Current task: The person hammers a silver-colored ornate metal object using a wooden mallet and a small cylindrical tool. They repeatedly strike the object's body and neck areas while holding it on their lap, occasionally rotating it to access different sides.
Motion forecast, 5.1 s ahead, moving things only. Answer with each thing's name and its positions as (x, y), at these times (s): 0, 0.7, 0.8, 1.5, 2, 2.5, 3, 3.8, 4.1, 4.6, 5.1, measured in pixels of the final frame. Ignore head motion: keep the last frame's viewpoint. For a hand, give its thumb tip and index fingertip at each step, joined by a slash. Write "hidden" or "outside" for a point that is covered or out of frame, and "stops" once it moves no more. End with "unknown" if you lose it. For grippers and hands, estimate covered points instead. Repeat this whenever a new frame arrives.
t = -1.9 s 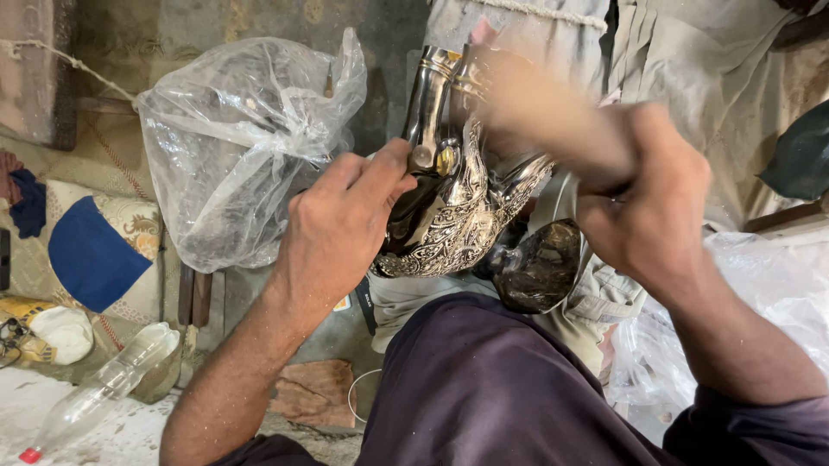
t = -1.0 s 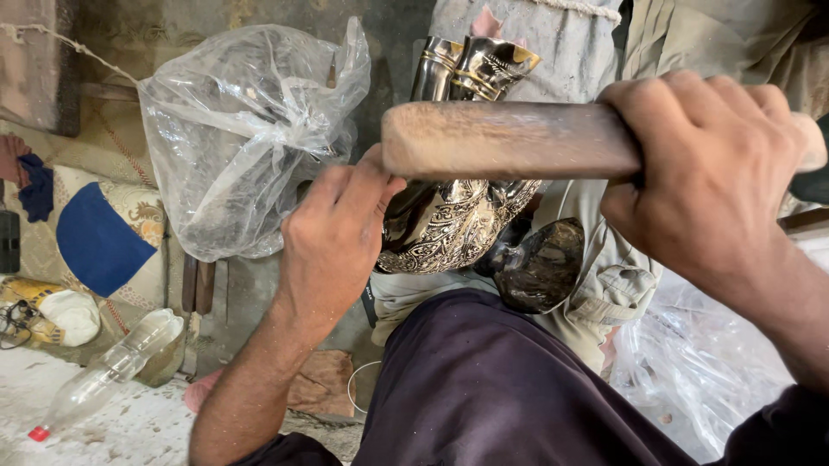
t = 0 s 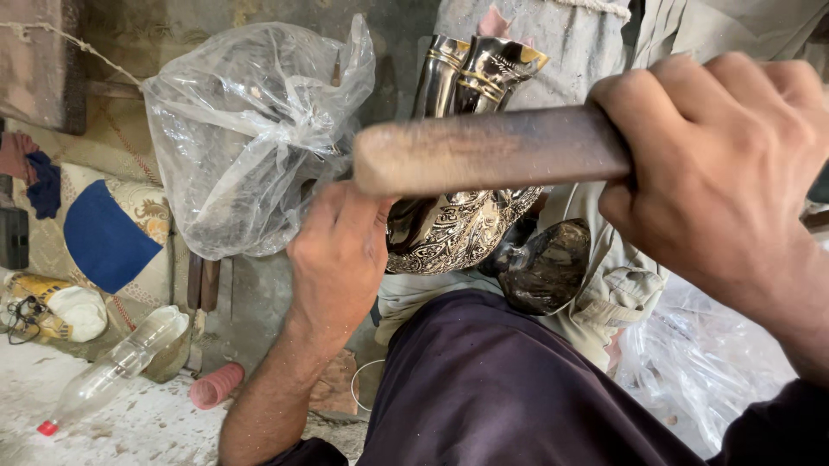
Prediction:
wooden mallet: (551, 148) (541, 142) (523, 142) (499, 158) (526, 140) (499, 145) (479, 169) (447, 170) (487, 160) (416, 158) (482, 156)
ornate silver metal animal figurine: (460, 210) (461, 208) (460, 208) (459, 229) (457, 215) (455, 216) (447, 246) (445, 235) (450, 224) (444, 224) (453, 225)
left hand: (385, 204)/(373, 183) (379, 204)/(359, 191) (379, 202)/(357, 208) (377, 208)/(358, 202) (379, 210)/(363, 218) (383, 217)/(365, 210) (379, 218)/(362, 204) (385, 221)/(366, 206) (384, 221)/(367, 209) (380, 217)/(360, 203) (386, 220)/(372, 217)
right hand: (617, 142)/(619, 102) (588, 149)/(581, 87) (588, 156)/(576, 89) (588, 152)/(573, 101) (578, 141)/(563, 80) (590, 148)/(561, 98) (569, 141)/(547, 99) (558, 148)/(527, 97) (551, 133)/(525, 100) (509, 136)/(469, 102) (533, 132)/(504, 99)

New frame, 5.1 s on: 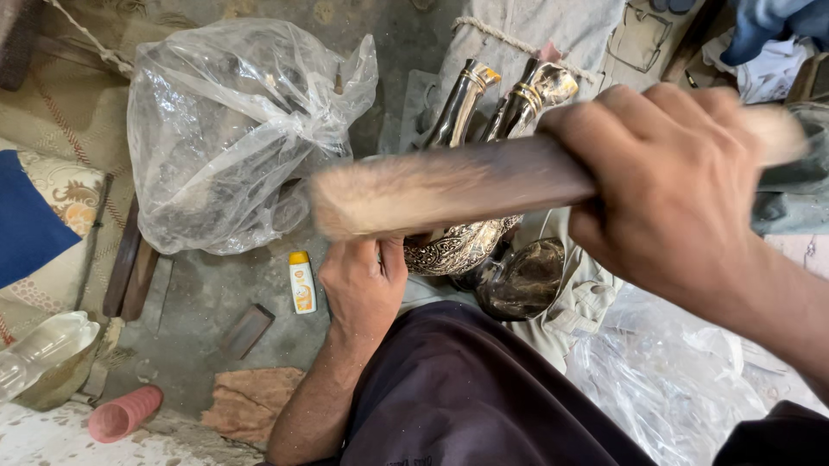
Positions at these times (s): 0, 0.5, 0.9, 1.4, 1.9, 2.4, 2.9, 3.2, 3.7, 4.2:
wooden mallet: (531, 172) (537, 188) (526, 211) (543, 188) (526, 200) (471, 243) (497, 214) (498, 205) (483, 223) (530, 211)
ornate silver metal animal figurine: (464, 236) (455, 175) (457, 175) (458, 166) (456, 170) (450, 179) (449, 182) (447, 176) (445, 184) (450, 173)
left hand: (397, 223)/(383, 218) (401, 236)/(383, 223) (395, 244)/(385, 227) (391, 249)/(382, 245) (396, 253)/(378, 232) (395, 253)/(386, 242) (399, 251)/(385, 237) (398, 254)/(386, 243) (395, 256)/(392, 246) (382, 260)/(371, 255)
right hand: (579, 159)/(568, 127) (572, 157)/(563, 132) (569, 162)/(574, 147) (556, 170)/(566, 152) (551, 171)/(563, 154) (523, 185)/(531, 161) (545, 170)/(547, 164) (522, 166)/(533, 159) (530, 178)/(521, 165) (594, 187)/(583, 172)

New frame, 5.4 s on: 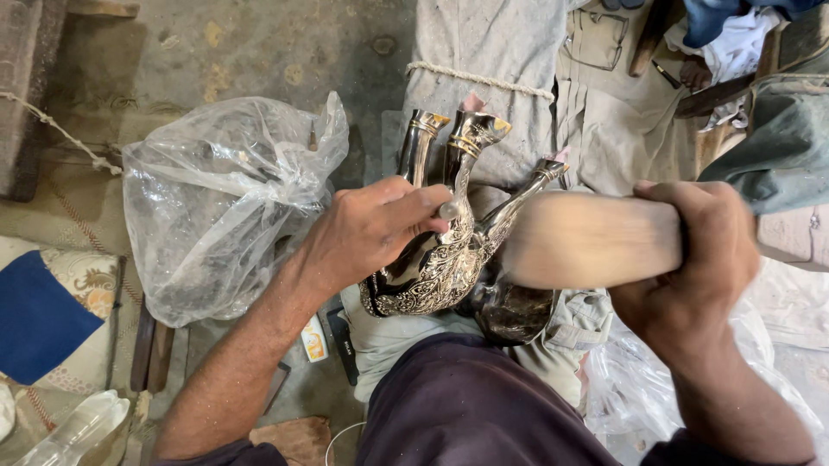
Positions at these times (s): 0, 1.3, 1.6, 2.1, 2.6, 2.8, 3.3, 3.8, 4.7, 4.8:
wooden mallet: (609, 239) (602, 241) (620, 246) (686, 170) (620, 155) (621, 156) (623, 163) (596, 137) (659, 156) (586, 155)
small cylindrical metal chisel: (446, 212) (408, 166) (410, 138) (520, 123) (494, 108) (495, 132) (504, 136) (486, 129) (466, 140) (464, 157)
ornate silver metal animal figurine: (443, 252) (445, 255) (445, 255) (457, 251) (453, 248) (456, 250) (473, 246) (471, 240) (465, 236) (467, 234)
left hand: (442, 226)/(449, 197) (417, 194)/(415, 177) (436, 170)/(415, 132) (496, 157)/(514, 103) (479, 153)/(487, 108) (478, 159)/(496, 114) (482, 161)/(500, 121) (471, 154)/(481, 117) (458, 158)/(469, 124) (455, 161)/(472, 131)
right hand: (635, 208)/(642, 189) (598, 284)/(618, 252) (593, 294)/(621, 264) (643, 221)/(685, 189) (635, 204)/(650, 181) (649, 204)/(661, 179) (647, 201)/(669, 163) (644, 181)/(671, 137) (646, 165)/(650, 143) (653, 161)/(655, 142)

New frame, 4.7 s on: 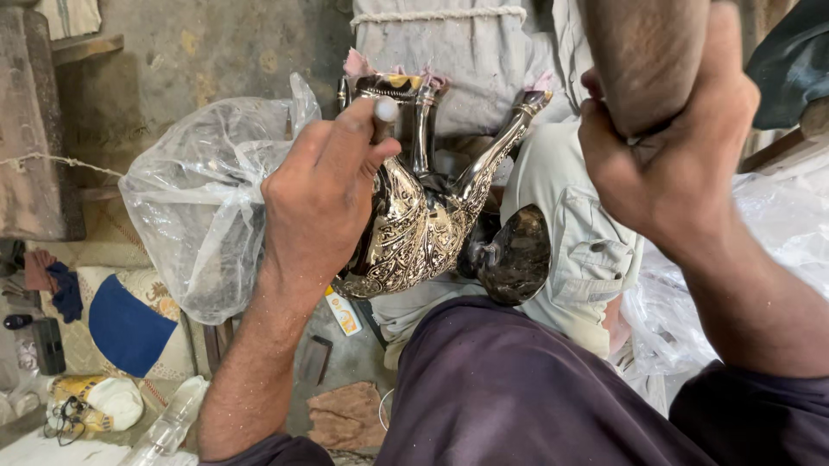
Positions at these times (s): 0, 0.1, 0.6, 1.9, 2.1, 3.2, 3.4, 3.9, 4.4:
wooden mallet: (648, 62) (545, 90) (671, 69) (580, 94) (560, 163) (600, 148) (562, 160) (609, 156) (545, 192)
small cylindrical metal chisel: (385, 120) (387, 140) (392, 130) (428, 117) (339, 140) (461, 126) (470, 135) (473, 143) (469, 162)
ornate silver metal animal figurine: (414, 227) (414, 225) (420, 225) (431, 220) (435, 217) (458, 224) (460, 228) stops
left hand: (387, 141)/(376, 103) (384, 146)/(381, 110) (386, 150)/(383, 117) (403, 162)/(409, 125) (378, 149)/(361, 118) (439, 166)/(454, 119) (441, 169)/(458, 128) (447, 176)/(470, 132) (438, 183)/(460, 148)
right hand: (637, 78)/(623, 51) (645, 70)/(629, 49) (624, 86)/(614, 56) (589, 152)/(589, 118) (578, 222)/(593, 182) (599, 235)/(632, 164) (604, 240)/(629, 167) (591, 252)/(616, 182) (591, 259)/(617, 195)

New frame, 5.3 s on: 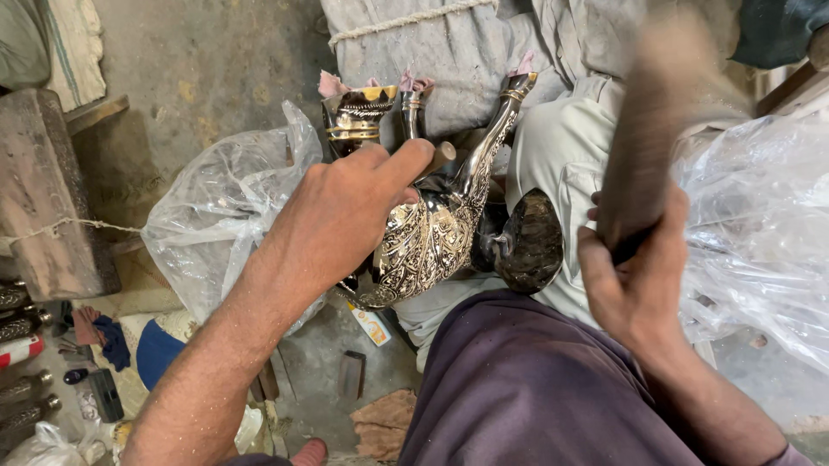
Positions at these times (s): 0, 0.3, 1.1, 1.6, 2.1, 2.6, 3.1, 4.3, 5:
wooden mallet: (648, 145) (662, 140) (645, 165) (638, 138) (529, 171) (622, 125) (538, 180) (621, 120) (561, 171)
small cylindrical metal chisel: (435, 160) (427, 155) (253, 168) (425, 166) (430, 174) (413, 177) (427, 180) (412, 181) (424, 190)
ornate silver metal animal figurine: (421, 236) (418, 238) (413, 224) (420, 229) (426, 231) (418, 234) (423, 234) (395, 250) (383, 257)
left hand: (414, 190)/(420, 152) (410, 186)/(412, 148) (308, 180)/(266, 153) (420, 194)/(419, 145) (407, 192)/(424, 157) (418, 202)/(409, 154) (413, 199)/(425, 159) (396, 204)/(402, 171) (405, 220)/(408, 175)
right hand: (590, 238)/(618, 169) (583, 235)/(620, 170) (610, 243)/(632, 198) (603, 224)/(628, 179) (589, 203)/(597, 159) (597, 194)/(621, 153) (589, 205)/(602, 170) (584, 216)/(605, 166) (584, 210)/(601, 166)

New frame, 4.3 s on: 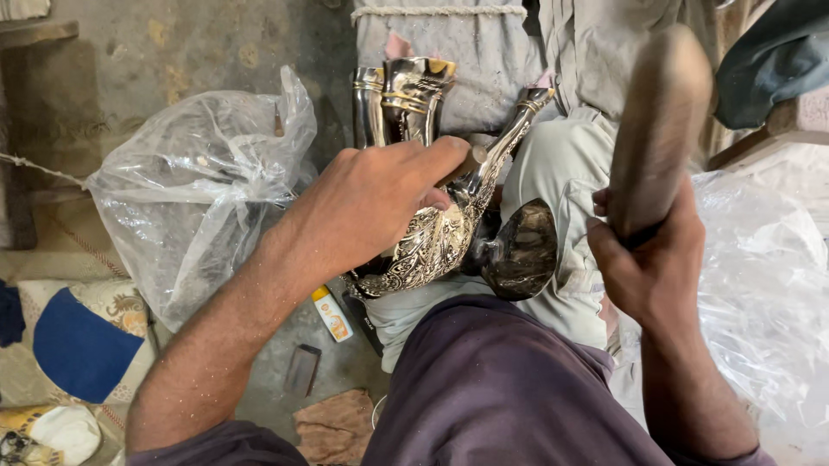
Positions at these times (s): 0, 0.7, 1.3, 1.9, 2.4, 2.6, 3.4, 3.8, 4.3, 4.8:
wooden mallet: (654, 142) (592, 180) (655, 185) (769, 194) (767, 196) (693, 185) (621, 210) (644, 193) (671, 189) (704, 183)
small cylindrical metal chisel: (462, 166) (473, 176) (465, 195) (463, 206) (462, 207) (452, 193) (450, 214) (452, 208) stops
ornate silver metal animal figurine: (434, 233) (419, 239) (433, 242) (435, 242) (444, 242) (451, 243) (460, 241) stops
left hand: (440, 186)/(456, 153) (446, 204)/(460, 158) (435, 210)/(457, 179) (412, 209)/(454, 188) (409, 210)/(458, 193) (414, 205)/(453, 184) (413, 219)/(452, 200) (421, 217)/(452, 193) (426, 219)/(454, 191) (436, 224)/(451, 188)
right hand: (603, 227)/(631, 182) (608, 220)/(633, 181) (627, 223)/(654, 183) (623, 226)/(636, 198) (633, 225)/(643, 203) (637, 226)/(656, 199) (625, 233)/(653, 192) (619, 231)/(640, 199) (611, 238)/(640, 199) (614, 243)/(647, 202)

